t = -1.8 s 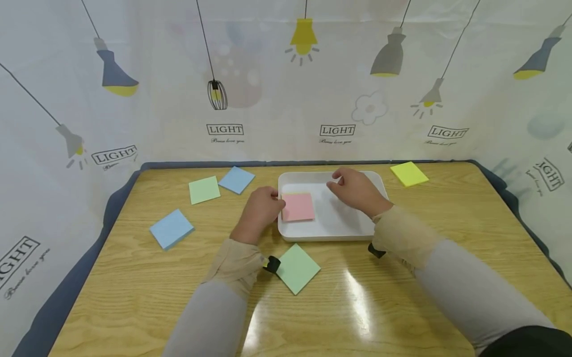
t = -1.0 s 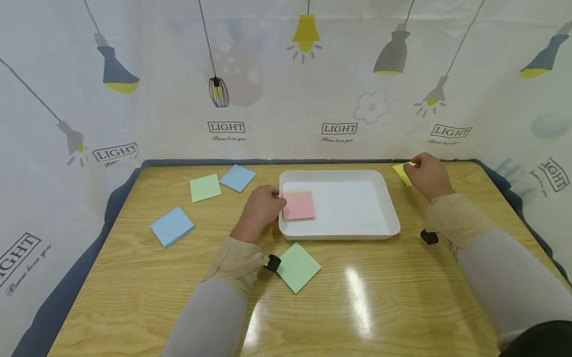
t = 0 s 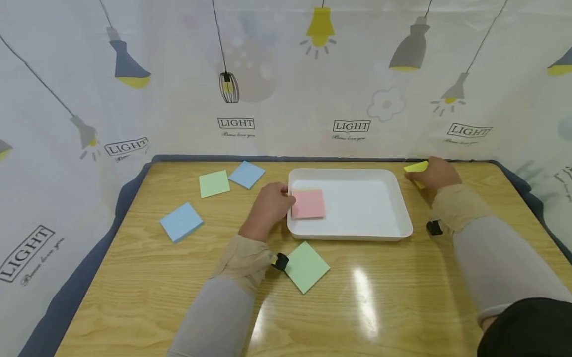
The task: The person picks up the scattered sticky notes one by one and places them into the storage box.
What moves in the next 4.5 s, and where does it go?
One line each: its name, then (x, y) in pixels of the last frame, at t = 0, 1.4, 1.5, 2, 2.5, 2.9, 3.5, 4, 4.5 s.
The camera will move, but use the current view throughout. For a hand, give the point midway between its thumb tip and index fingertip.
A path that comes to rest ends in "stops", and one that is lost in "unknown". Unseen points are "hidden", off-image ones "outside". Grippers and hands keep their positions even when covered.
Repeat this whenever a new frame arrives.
yellow sticky note pad: (417, 168) (434, 179) (434, 177) (410, 174) (374, 189) (353, 198) (338, 201) stops
right hand: (412, 170) (433, 168) (433, 166) (407, 163) (371, 177) (354, 185) (343, 189) stops

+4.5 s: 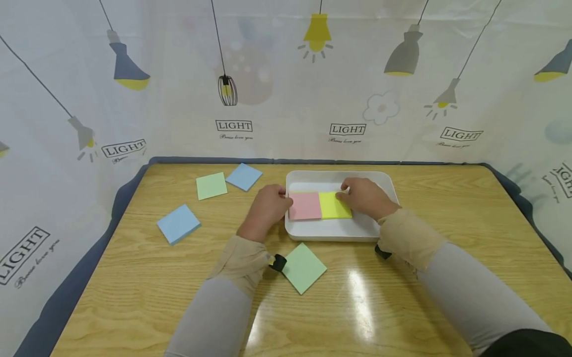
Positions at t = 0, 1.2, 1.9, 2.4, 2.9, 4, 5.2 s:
green sticky note pad: (303, 268) (303, 268) (303, 268) (303, 268) (303, 268) (308, 265) (319, 275)
left hand: (290, 196) (291, 197) (290, 195) (289, 193) (282, 180) (307, 260) (319, 264)
right hand: (338, 193) (394, 180) (389, 196) stops

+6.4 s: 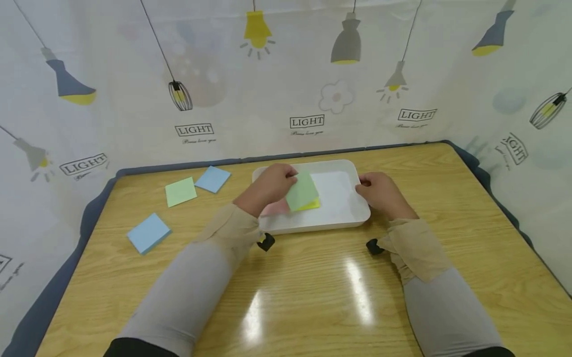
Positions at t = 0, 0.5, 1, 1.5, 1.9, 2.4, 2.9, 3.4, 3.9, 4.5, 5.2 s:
blue sticky note pad: (212, 179) (212, 179) (212, 179) (212, 179) (212, 179) (212, 179) (212, 179) (216, 175) (216, 179) (218, 182) (243, 166)
left hand: (298, 178) (304, 177) (307, 188) (304, 197) (305, 191) (270, 157) (225, 166) (220, 178) (219, 178) (220, 175) (239, 160)

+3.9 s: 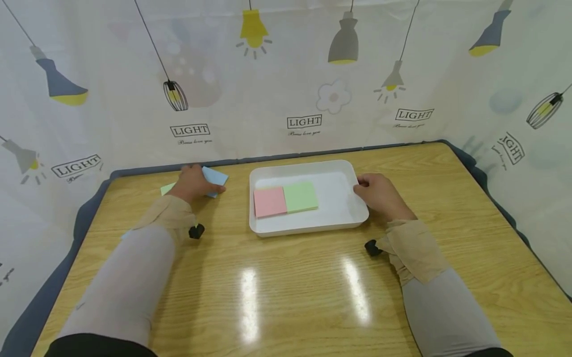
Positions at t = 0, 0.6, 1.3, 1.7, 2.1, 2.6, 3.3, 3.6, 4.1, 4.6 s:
blue sticky note pad: (213, 179) (215, 183) (241, 167) (277, 169) (316, 172) (331, 185) (338, 191) stops
left hand: (215, 179) (216, 176) (236, 161) (271, 162) (307, 168) (322, 183) (324, 184) (322, 183) (307, 175) (261, 169)

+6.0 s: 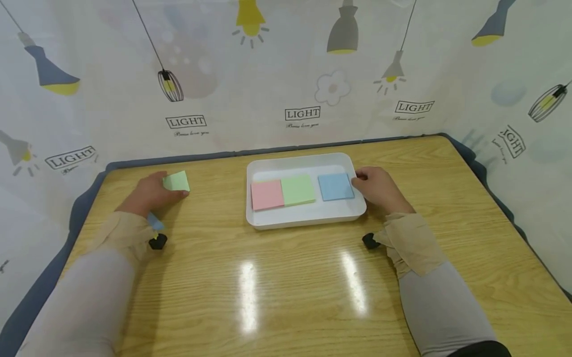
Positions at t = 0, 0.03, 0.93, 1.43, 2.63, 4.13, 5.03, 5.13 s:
green sticky note pad: (176, 182) (176, 182) (174, 189) (182, 182) (267, 171) (334, 181) (337, 185) (337, 186)
left hand: (181, 182) (181, 182) (179, 185) (181, 175) (263, 166) (324, 178) (324, 184) (324, 183)

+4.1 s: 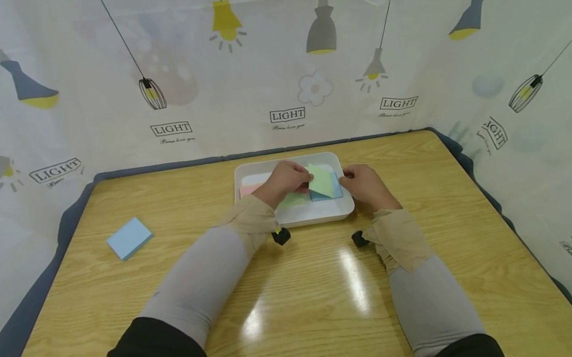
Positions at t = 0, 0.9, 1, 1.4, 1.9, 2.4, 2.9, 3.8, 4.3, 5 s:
left hand: (312, 178) (312, 184) (312, 184) (308, 183) (293, 174) (260, 169) (221, 178) (158, 205) (136, 219) (141, 227)

